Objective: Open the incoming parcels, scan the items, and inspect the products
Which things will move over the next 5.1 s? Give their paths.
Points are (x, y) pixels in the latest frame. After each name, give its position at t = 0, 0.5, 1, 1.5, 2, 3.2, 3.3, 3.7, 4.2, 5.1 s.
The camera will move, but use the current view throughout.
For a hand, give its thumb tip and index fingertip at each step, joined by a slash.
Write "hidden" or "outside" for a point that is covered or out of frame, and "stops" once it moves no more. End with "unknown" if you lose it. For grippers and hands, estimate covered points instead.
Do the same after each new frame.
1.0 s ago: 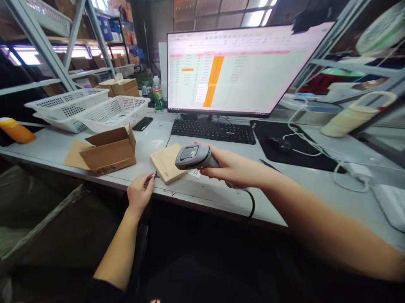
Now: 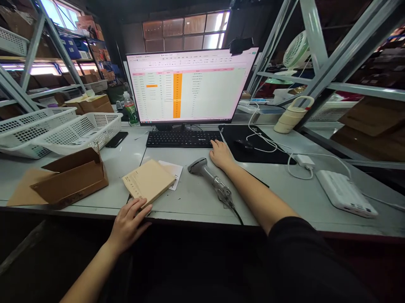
flat beige beauty product box: (148, 182) (147, 180) (147, 181) (135, 173) (134, 187) (107, 186) (111, 184) (121, 185) (129, 191) (136, 202)
white printed beauty card: (173, 173) (173, 173) (173, 173) (173, 173) (173, 173) (167, 176) (167, 171) (163, 151) (166, 136) (127, 163)
left hand: (148, 218)/(150, 205) (145, 211)/(147, 198) (147, 217)/(150, 206) (144, 202)/(130, 186) (123, 212)/(114, 200) (106, 209)/(90, 206) (108, 209)/(91, 206) (111, 208)/(98, 201) (108, 199)/(106, 190) (117, 199)/(100, 200)
right hand: (211, 151)/(211, 141) (201, 150)/(198, 145) (170, 155)/(167, 145) (143, 184)/(138, 164) (155, 173)/(146, 165) (182, 186)/(168, 174) (179, 181)/(170, 175) (176, 151)/(173, 151) (181, 146)/(180, 140) (147, 155)/(143, 157)

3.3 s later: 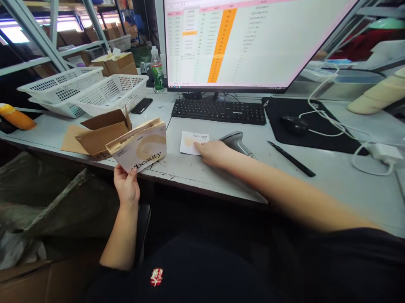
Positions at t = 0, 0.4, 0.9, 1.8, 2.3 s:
flat beige beauty product box: (139, 147) (148, 150) (158, 154) (165, 165) (165, 158)
white printed beauty card: (193, 143) (197, 118) (212, 92) (161, 122) (178, 151)
left hand: (137, 168)/(123, 163) (140, 167)/(129, 160) (140, 158)/(139, 149) (149, 158)/(134, 156) (157, 173)/(137, 183)
right hand: (205, 155)/(195, 148) (213, 118)/(208, 119) (232, 105)/(227, 101) (187, 115)/(180, 117) (221, 146)/(191, 148)

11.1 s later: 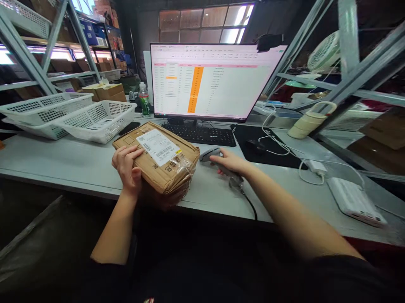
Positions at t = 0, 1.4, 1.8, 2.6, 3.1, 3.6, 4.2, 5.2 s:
black utility knife: hidden (247, 167) (250, 165) (215, 153) (210, 168) (192, 172) (220, 153) (196, 176)
taped cardboard parcel with shipping labels: (159, 162) (159, 160) (166, 161) (168, 159) (177, 164) (183, 166) (184, 170) (168, 167)
left hand: (137, 171)/(142, 153) (147, 181)/(137, 156) (174, 198)/(159, 168) unknown
right hand: (210, 157)/(210, 154) (240, 166)/(243, 163) (241, 158)/(238, 155) (201, 142)/(193, 134) (196, 146)/(190, 137) (200, 178)/(191, 177) (214, 160)/(207, 159) (194, 179)/(179, 175)

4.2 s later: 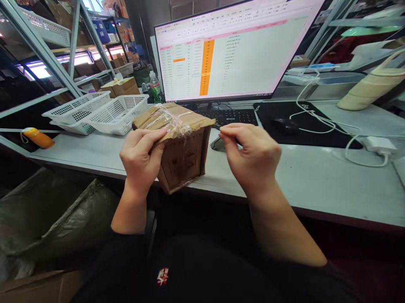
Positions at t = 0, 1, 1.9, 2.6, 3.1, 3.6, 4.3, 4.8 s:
black utility knife: (218, 128) (193, 153) (162, 148) (160, 151) (180, 143) (225, 118) (198, 155) (193, 99)
taped cardboard parcel with shipping labels: (177, 145) (163, 143) (154, 146) (153, 150) (157, 150) (155, 150) (158, 144) (153, 146)
left hand: (167, 138)/(169, 131) (150, 156)/(140, 124) (148, 145)/(150, 135) (145, 144)/(149, 136) (147, 141)/(150, 135) (142, 143)/(144, 138) (115, 118)/(136, 114) (150, 156)/(146, 144)
right hand: (216, 137)/(209, 138) (195, 157)/(182, 155) (174, 152)/(164, 149) (172, 155)/(159, 152) (192, 145)/(183, 141) (207, 122)/(199, 119) (198, 138)/(193, 142) (194, 101)/(187, 96)

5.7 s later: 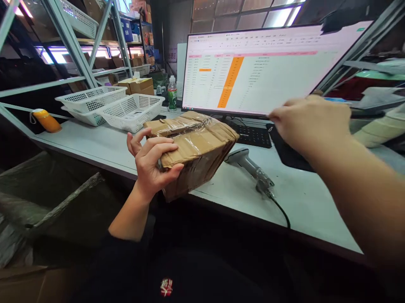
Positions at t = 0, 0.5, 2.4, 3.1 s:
black utility knife: (292, 154) (312, 178) stops
left hand: (183, 166)/(176, 150) (184, 126)/(176, 112) (162, 112)/(161, 113) unknown
right hand: (278, 122)/(275, 125) (263, 141)/(256, 136) (216, 167)/(204, 151) (209, 131)/(192, 104)

